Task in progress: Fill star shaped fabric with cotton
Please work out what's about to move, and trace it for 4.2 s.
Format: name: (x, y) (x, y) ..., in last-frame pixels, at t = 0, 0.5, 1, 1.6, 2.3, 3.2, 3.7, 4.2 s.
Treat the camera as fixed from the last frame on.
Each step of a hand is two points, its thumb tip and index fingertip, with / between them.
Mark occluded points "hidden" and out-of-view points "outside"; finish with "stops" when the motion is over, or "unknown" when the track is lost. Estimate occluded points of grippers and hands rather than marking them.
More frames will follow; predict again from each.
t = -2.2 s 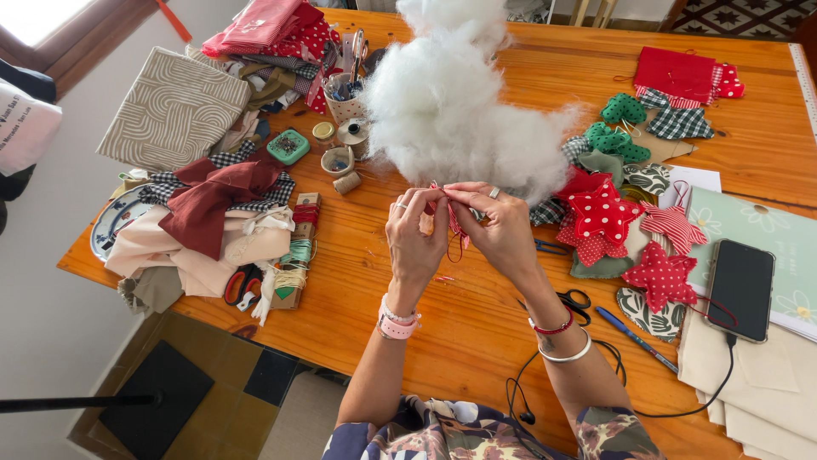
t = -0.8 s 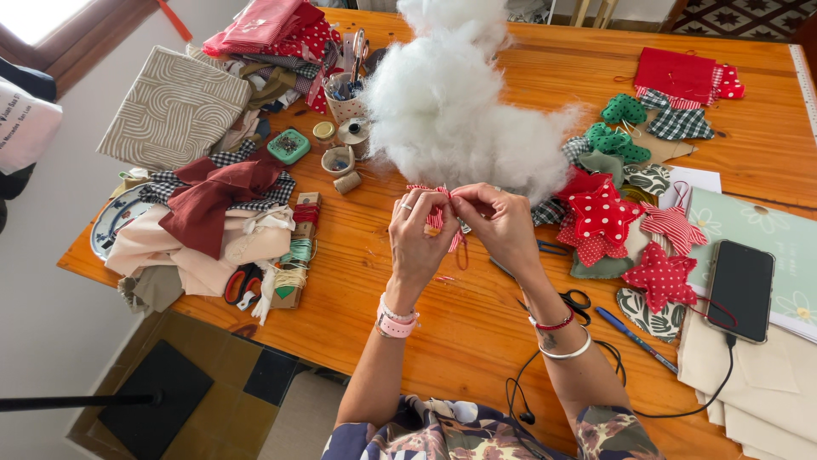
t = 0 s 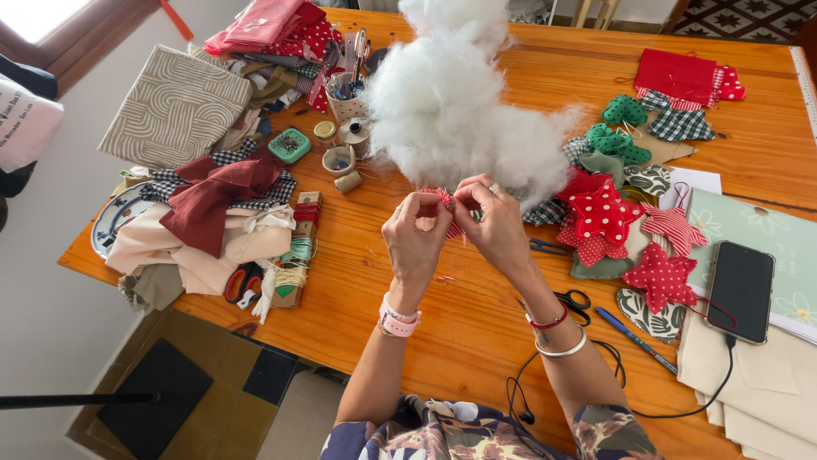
red and white striped fabric star: (442, 213) (453, 227) (448, 226) (450, 213) (458, 191) (446, 195) stops
small dark thread snips: (548, 247) (548, 247) (548, 247) hidden hidden (459, 211) stops
left hand: (441, 205)/(444, 201) (437, 208)/(458, 207) (447, 206)/(449, 203) (436, 204)/(430, 191) (424, 196)/(422, 192) (435, 203)/(440, 200) stops
right hand: (455, 201)/(458, 202) (454, 204)/(455, 208) (457, 203)/(460, 208) (514, 232)/(518, 228) (510, 233)/(504, 216) (453, 219)/(462, 209) stops

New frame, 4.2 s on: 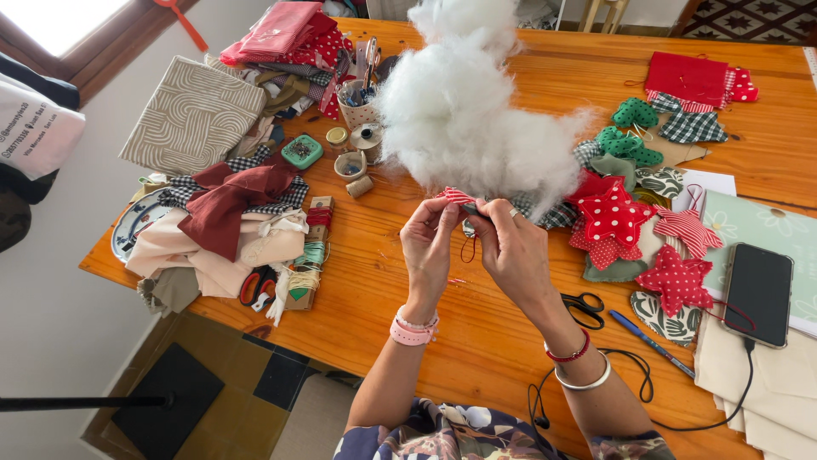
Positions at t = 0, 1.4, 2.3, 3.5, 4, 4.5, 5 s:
red and white striped fabric star: (457, 197) (453, 204) (462, 217) (433, 200) (452, 227) (499, 219) (510, 202)
small dark thread snips: (474, 211) (485, 219) (498, 200) (543, 255) stops
tuft of white cotton stuffing: (548, 151) (548, 151) (548, 151) (548, 151) (548, 151) (534, 147) (555, 135)
left hand: (452, 204)/(457, 201) (446, 198)/(451, 198) (454, 207)/(455, 206) (438, 208)/(451, 204) (443, 211)/(448, 211) (483, 200)/(516, 185) (505, 194)/(517, 187)
right hand: (469, 218)/(480, 216) (462, 223)/(480, 202) (477, 200)/(478, 190) (452, 206)/(457, 198) (478, 184)/(481, 175) (507, 156)/(497, 149) (587, 108)/(570, 94)

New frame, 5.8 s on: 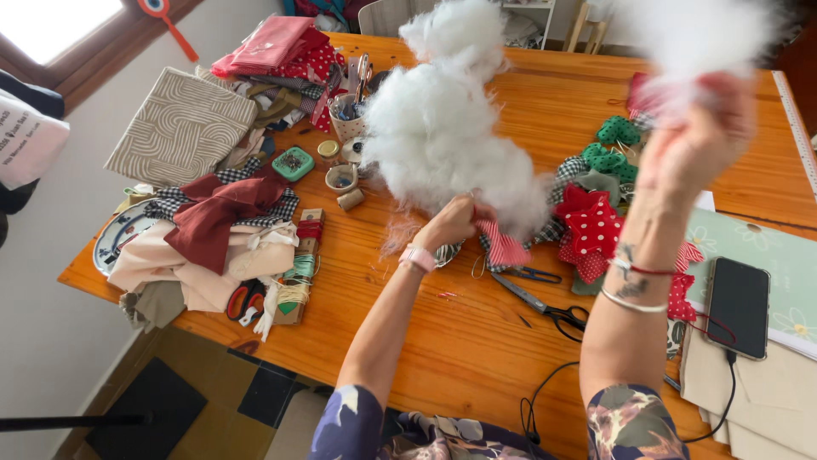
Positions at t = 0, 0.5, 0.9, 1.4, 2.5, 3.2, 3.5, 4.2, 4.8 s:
red and white striped fabric star: (502, 244) (464, 287) (460, 296) (481, 273) (498, 261) (497, 266) (487, 275) (489, 269) (482, 246)
tuft of white cotton stuffing: (696, 33) (470, 176) (443, 198) (438, 211) (454, 218) (470, 230) (473, 231) (475, 235) (459, 224)
left hand: (475, 228)/(501, 225) (452, 257)/(458, 255) (452, 259)/(443, 252) (444, 244)/(434, 243) (468, 264)/(475, 262) (458, 253)/(461, 264) (458, 256)/(453, 250) (483, 258)/(482, 266) (467, 246)/(440, 220)
right hand: (680, 114)/(703, 83) (474, 237)/(463, 214) (456, 257)/(445, 244) (462, 243)/(469, 242) (470, 231)/(485, 204) (489, 224)/(494, 247) (487, 218)/(481, 239) (487, 212)/(485, 232) (477, 214)/(473, 218)

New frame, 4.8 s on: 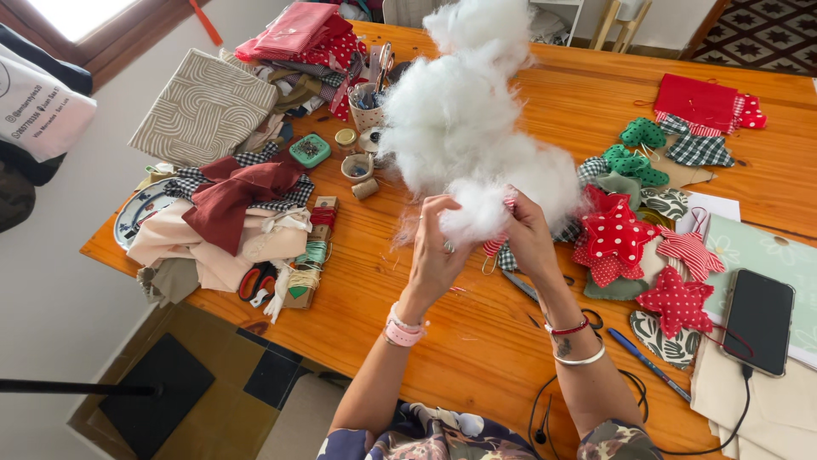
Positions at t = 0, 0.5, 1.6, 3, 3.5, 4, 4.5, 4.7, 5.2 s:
red and white striped fabric star: (497, 236) (509, 234) (494, 237) (483, 253) (492, 238) (484, 230) (497, 238) (490, 218) (494, 248)
tuft of white cotton stuffing: (475, 212) (501, 217) (485, 222) (468, 238) (469, 227) (471, 210) (484, 227) (476, 203) (473, 234)
left hand: (482, 236)/(456, 207) (490, 235)/(495, 254) (500, 247)/(474, 224) (507, 271)/(483, 284) (487, 255)/(477, 268) (489, 232)/(461, 212) (498, 237)/(479, 227) (500, 235)/(462, 207) (500, 233)/(475, 266)
right hand: (494, 205)/(490, 209) (504, 201)/(502, 212) (494, 210)/(489, 218) (470, 220)/(469, 228) (529, 185)/(523, 167) (486, 205)/(485, 210) (493, 200)/(498, 196) (503, 192)/(506, 191) (481, 208)/(480, 210)

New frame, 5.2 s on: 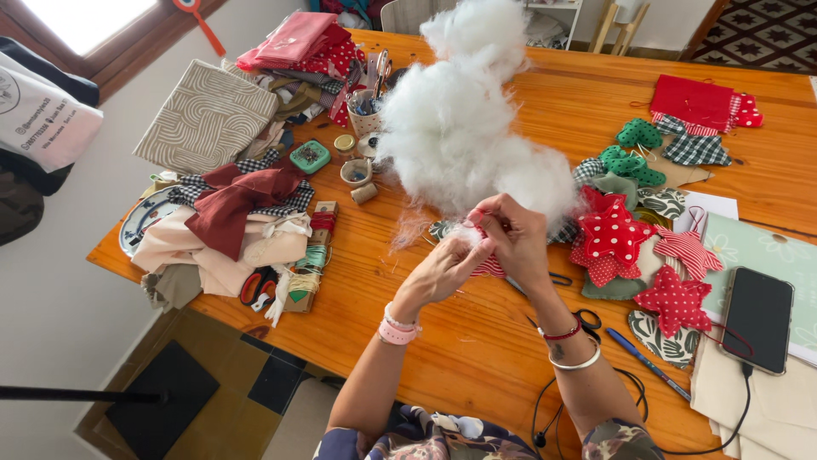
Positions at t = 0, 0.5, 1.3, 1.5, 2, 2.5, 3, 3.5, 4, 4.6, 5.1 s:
red and white striped fabric star: (486, 250) (483, 240) (469, 222) (475, 217) (459, 212) (467, 222) (462, 234) (468, 222) (482, 234) (480, 216) (487, 228)
left hand: (492, 235)/(468, 269) (477, 227)/(457, 222) (477, 239)/(466, 233) (476, 235)/(474, 229) (474, 234)/(451, 216) (461, 243)/(460, 258) (488, 243)/(479, 239) (465, 222)/(472, 224) (463, 237)/(475, 245) (469, 220)/(463, 220) (503, 248)/(488, 244)
right hand: (473, 211)/(472, 213) (481, 207)/(484, 208) (484, 202)/(488, 178) (479, 205)/(476, 207) (469, 224)/(475, 205) (461, 237)/(466, 213) (459, 253)/(463, 214) (476, 204)/(473, 217) (487, 199)/(489, 218) (497, 225)/(472, 205) (491, 197)/(482, 210)

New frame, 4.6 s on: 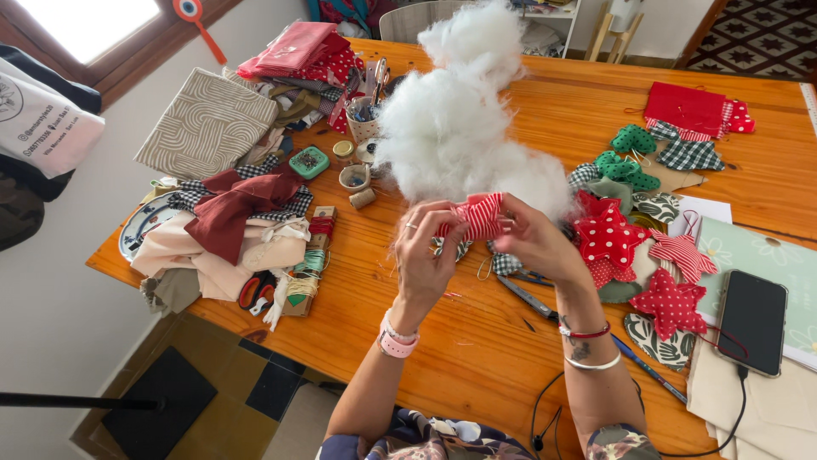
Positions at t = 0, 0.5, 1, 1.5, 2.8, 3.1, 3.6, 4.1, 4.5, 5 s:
red and white striped fabric star: (476, 218) (483, 231) (490, 228) (494, 240) (510, 255) (494, 250) (462, 247) (472, 253) (461, 244) (466, 237)
wispy tuft of white cotton stuffing: (534, 183) (534, 183) (534, 183) (523, 182) (651, 107) (554, 178) (457, 182) (456, 190) (459, 185) (468, 179)
left hand: (465, 223)/(459, 223) (499, 250)/(484, 247) (498, 247)/(492, 248) (484, 230)/(483, 233) (503, 252)/(501, 247) (485, 256)/(487, 248) (442, 214)/(450, 226) (452, 221)/(463, 215) (443, 209)/(448, 206) (447, 213)/(449, 196)
right hand: (492, 227)/(468, 208) (488, 200)/(478, 213) (499, 194)/(491, 208) (494, 207)/(492, 193) (678, 101)/(694, 91) (584, 181)/(587, 174) (483, 226)/(458, 196) (466, 225)/(457, 208) (459, 216)/(463, 212) (472, 202)/(473, 208)

